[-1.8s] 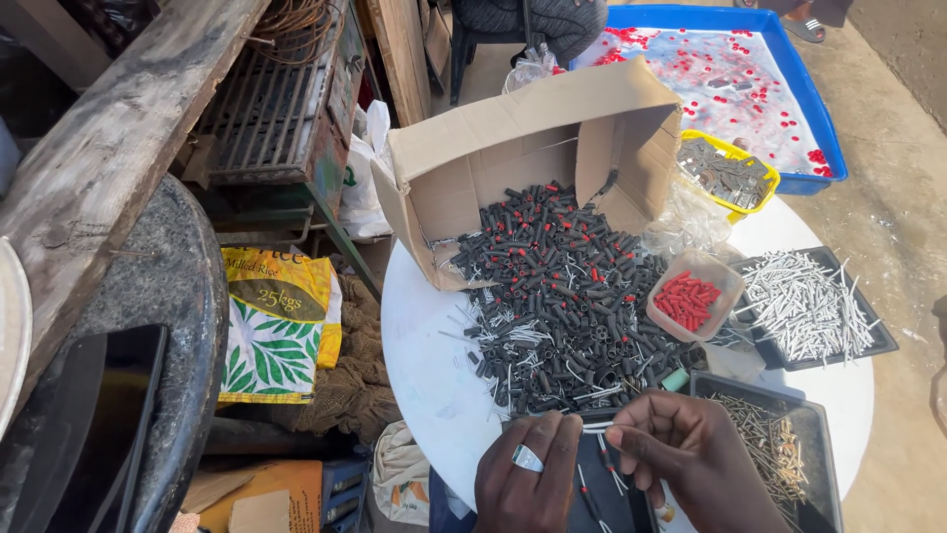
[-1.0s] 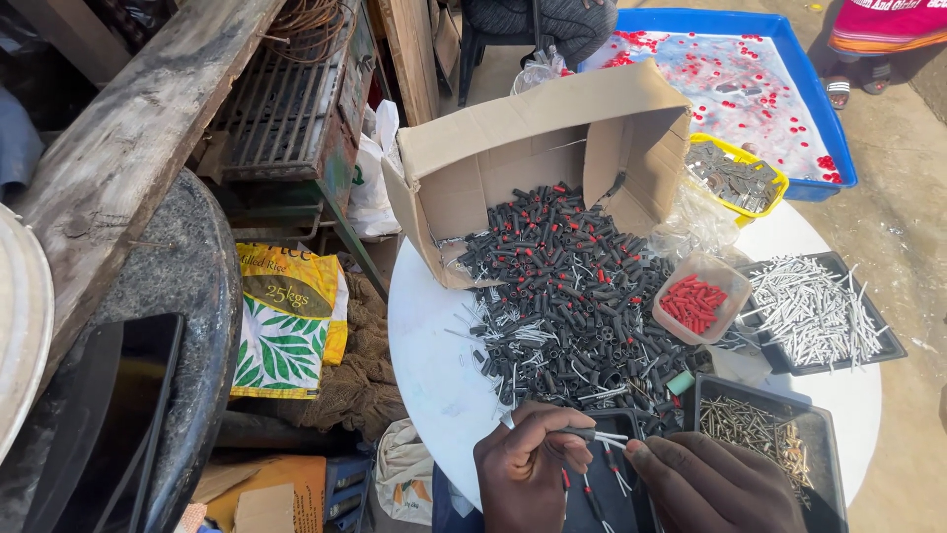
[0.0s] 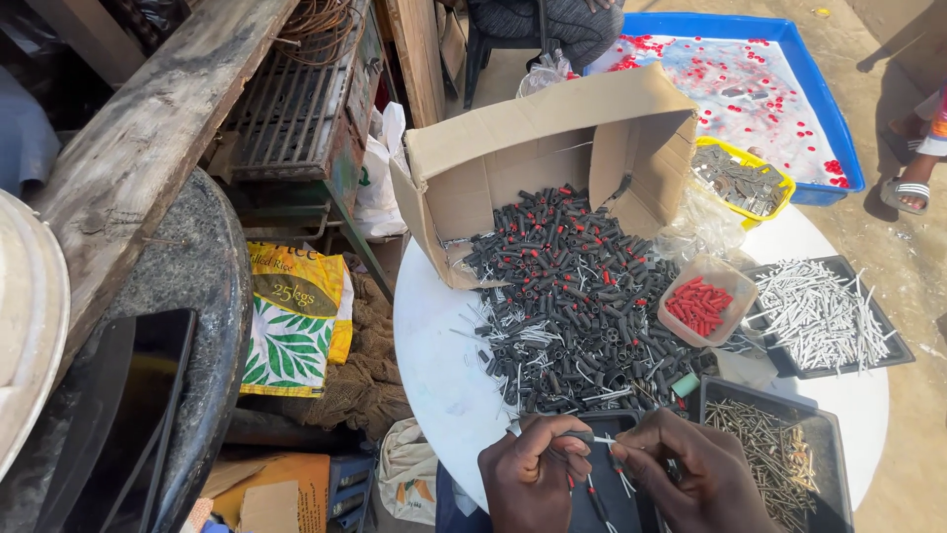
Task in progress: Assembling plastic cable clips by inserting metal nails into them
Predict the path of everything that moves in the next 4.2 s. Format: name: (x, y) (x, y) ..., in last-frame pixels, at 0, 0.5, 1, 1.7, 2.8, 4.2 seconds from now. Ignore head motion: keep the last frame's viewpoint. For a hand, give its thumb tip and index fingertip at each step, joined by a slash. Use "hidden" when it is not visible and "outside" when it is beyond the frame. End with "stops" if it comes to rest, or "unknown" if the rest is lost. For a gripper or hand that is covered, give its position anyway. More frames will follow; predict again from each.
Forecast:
black and red plastic clip with white pins: (580, 437) (578, 435) (578, 438) (588, 493) (587, 481) (587, 481)
left hand: (554, 455)/(588, 433) (550, 442)/(582, 433) (552, 444)/(583, 435) (573, 487)/(567, 487) (560, 366)/(557, 359) (540, 351)/(550, 345)
right hand: (617, 451)/(622, 460) (616, 453)/(609, 456) (613, 457)/(618, 467) (652, 452)/(650, 428) (585, 346)/(583, 311) (598, 378)/(582, 364)

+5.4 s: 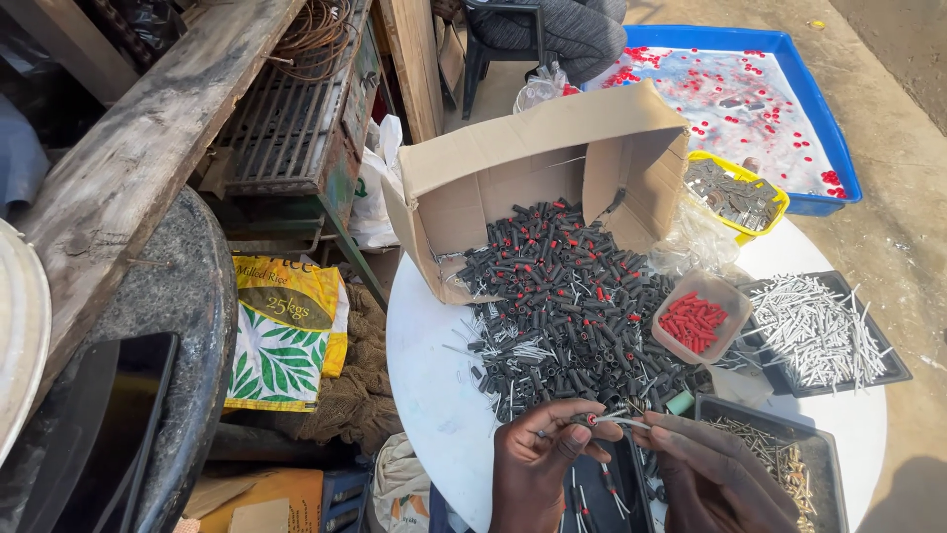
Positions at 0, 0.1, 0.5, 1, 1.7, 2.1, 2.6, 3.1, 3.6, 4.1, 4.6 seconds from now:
black and red plastic clip with white pins: (582, 420) (581, 421) (561, 456) (515, 475) (498, 456) (545, 446) (560, 451) (561, 448) (575, 457) stops
thin white pin: hidden hidden hidden hidden hidden (596, 442) (598, 466) (633, 458) (640, 480) (642, 485) (634, 486)
left hand: (585, 425)/(599, 406) (586, 425)/(599, 405) (564, 460)/(557, 445) (503, 468)/(517, 453) (484, 449)/(505, 436) (528, 438)/(546, 425) (545, 444)/(564, 434) (544, 439)/(566, 433) (561, 448)/(579, 438) (566, 448)/(573, 447) (568, 450)/(574, 449)
right hand: (663, 443)/(653, 432) (645, 455)/(636, 435) (609, 490)/(591, 463) (569, 451)/(565, 439) (526, 391)/(528, 386) (626, 453)/(621, 445) (627, 471)/(622, 474) (651, 469)/(646, 456) (617, 478)/(606, 465) (639, 484)/(625, 469) (640, 479)/(626, 468)

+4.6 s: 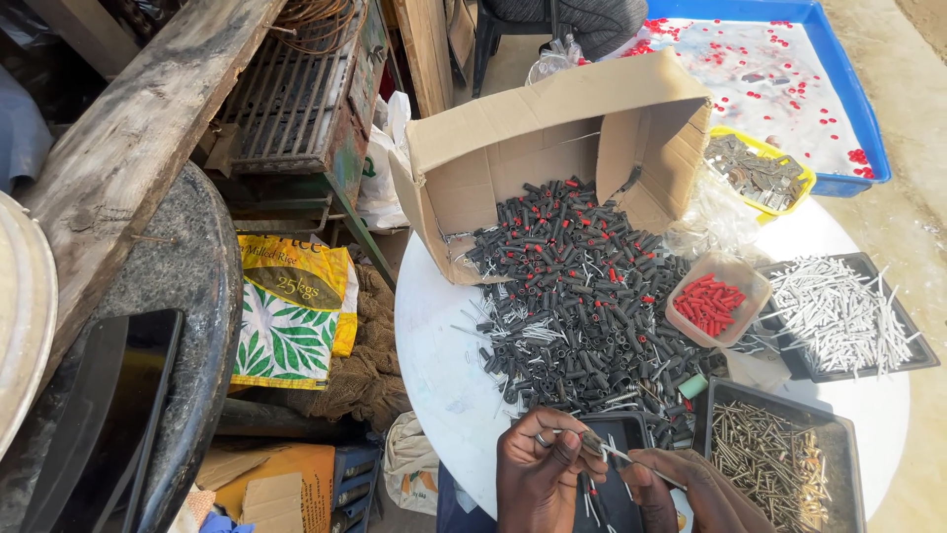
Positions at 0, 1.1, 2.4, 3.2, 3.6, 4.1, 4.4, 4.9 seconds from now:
black and red plastic clip with white pins: (590, 441) (579, 431) (581, 440) (587, 452) (607, 464) (603, 453) (596, 457) (603, 473)
thin white pin: (645, 468) (628, 444) (626, 451) hidden hidden hidden hidden hidden
left hand: (578, 430)/(583, 429) (569, 422)/(572, 423) (564, 432)/(569, 431) (577, 439)/(572, 439) (584, 444)/(598, 456) (589, 436)/(589, 443) (582, 444)/(583, 447) (589, 462)/(594, 464)
right hand: (651, 462)/(637, 450) (625, 442)/(613, 441) (622, 456)/(609, 446) (629, 468)/(629, 459) (633, 481)/(634, 509) (667, 502)/(616, 465) (628, 481)/(616, 475) (624, 493)/(625, 474)

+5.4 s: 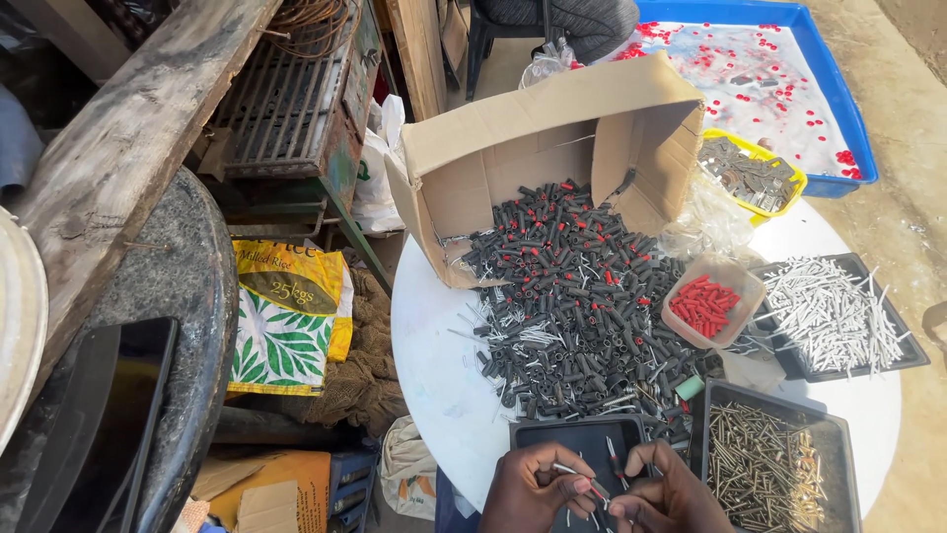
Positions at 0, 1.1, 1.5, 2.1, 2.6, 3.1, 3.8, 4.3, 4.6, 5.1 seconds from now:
black plastic clip: hidden hidden hidden (540, 396) (577, 414) (553, 425) (530, 427) (543, 443) (524, 438) (514, 427)
thin white pin: hidden hidden hidden (605, 349) (629, 436) (582, 448) (552, 445) (544, 443) (527, 439) (519, 429)
left hand: (593, 475)/(592, 474) (508, 333)/(526, 329) (493, 363)/(501, 349) (557, 396)/(551, 389) (580, 410)/(591, 406) (539, 413)/(544, 413) (519, 423)/(520, 412) (541, 439)/(537, 419) (503, 423)/(521, 428) (493, 411)/(513, 416)
right hand: (613, 497)/(633, 478) (537, 321)/(536, 320) (553, 337)/(541, 322) (618, 355)/(618, 359) (648, 451)/(638, 443) (609, 470)/(600, 453) (573, 465)/(568, 452) (572, 459)/(583, 466) (538, 415)/(545, 422) (544, 332)/(544, 328)

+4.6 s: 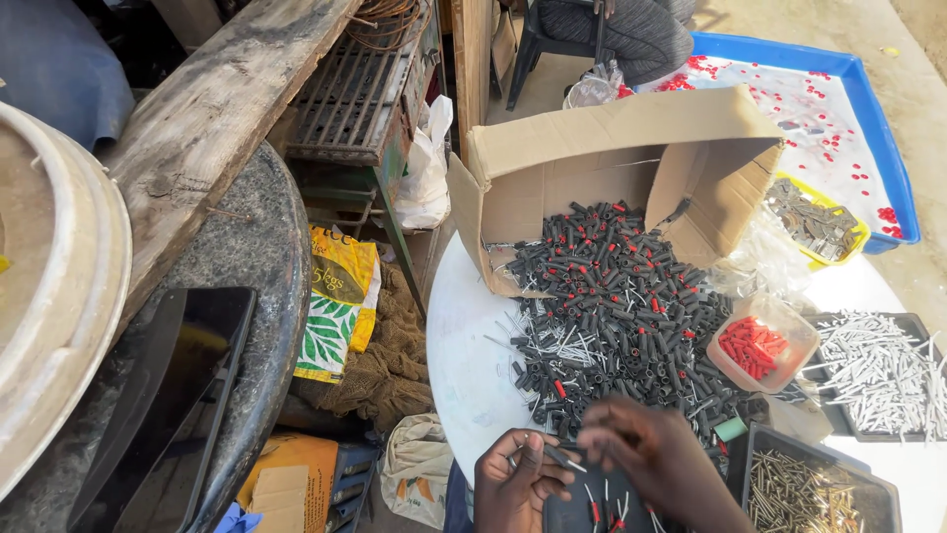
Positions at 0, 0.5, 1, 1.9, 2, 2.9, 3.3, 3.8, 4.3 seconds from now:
black plastic clip: (559, 456) (550, 443) (586, 446) (568, 455) (559, 452) (576, 431) (599, 445) (615, 454) (572, 457)
thin white pin: hidden hidden (611, 466) (578, 458) (574, 456) hidden hidden hidden hidden
thin white pin: hidden hidden hidden hidden hidden (634, 445) (648, 452) (639, 459) (592, 465)
left hand: (540, 438)/(556, 445) (531, 424)/(549, 432) (566, 424)/(581, 435) (553, 447)/(562, 443) (542, 444)/(554, 439) (561, 422)/(577, 419) (584, 438)/(597, 431) (594, 445)/(607, 438) (549, 447)/(564, 445)
right hand: (580, 434)/(585, 442) (592, 350)/(591, 346) (637, 489)/(627, 473) (597, 463)/(591, 462) (602, 426)/(595, 426) (668, 452)/(657, 438) (683, 460)/(668, 455) (663, 465)/(650, 442) (603, 478)/(602, 486)

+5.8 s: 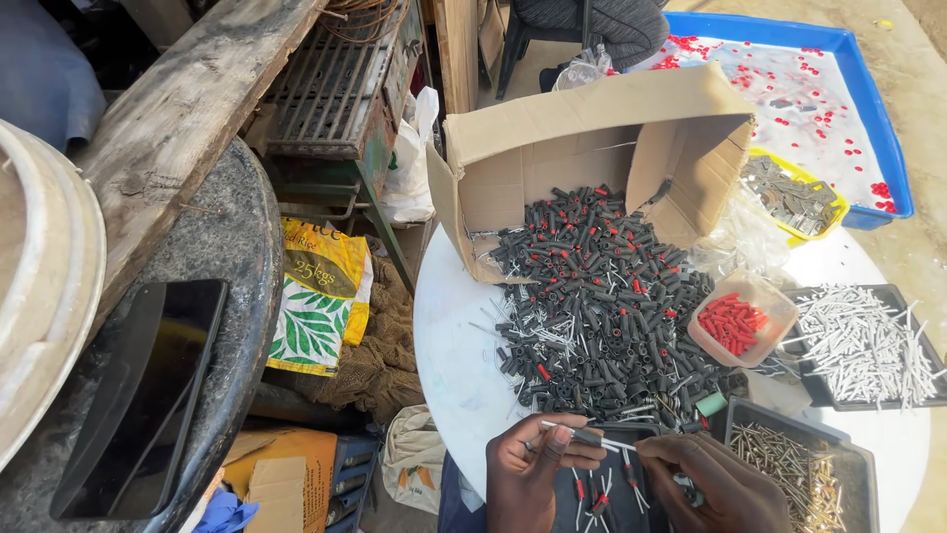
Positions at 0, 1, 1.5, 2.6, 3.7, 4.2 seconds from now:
black plastic clip: (586, 437) (528, 433) (513, 432) (476, 421) (476, 411) (544, 413)
left hand: (565, 422)/(584, 419) (506, 421)/(530, 421) (491, 419)/(515, 419) (453, 413)/(476, 407) (451, 404)/(476, 400) (520, 398)/(545, 398)
right hand: (648, 458)/(639, 452) (586, 329)/(575, 323) (597, 331)/(600, 339) (559, 354)/(557, 340) (507, 377)/(508, 377) (660, 441)/(624, 435)

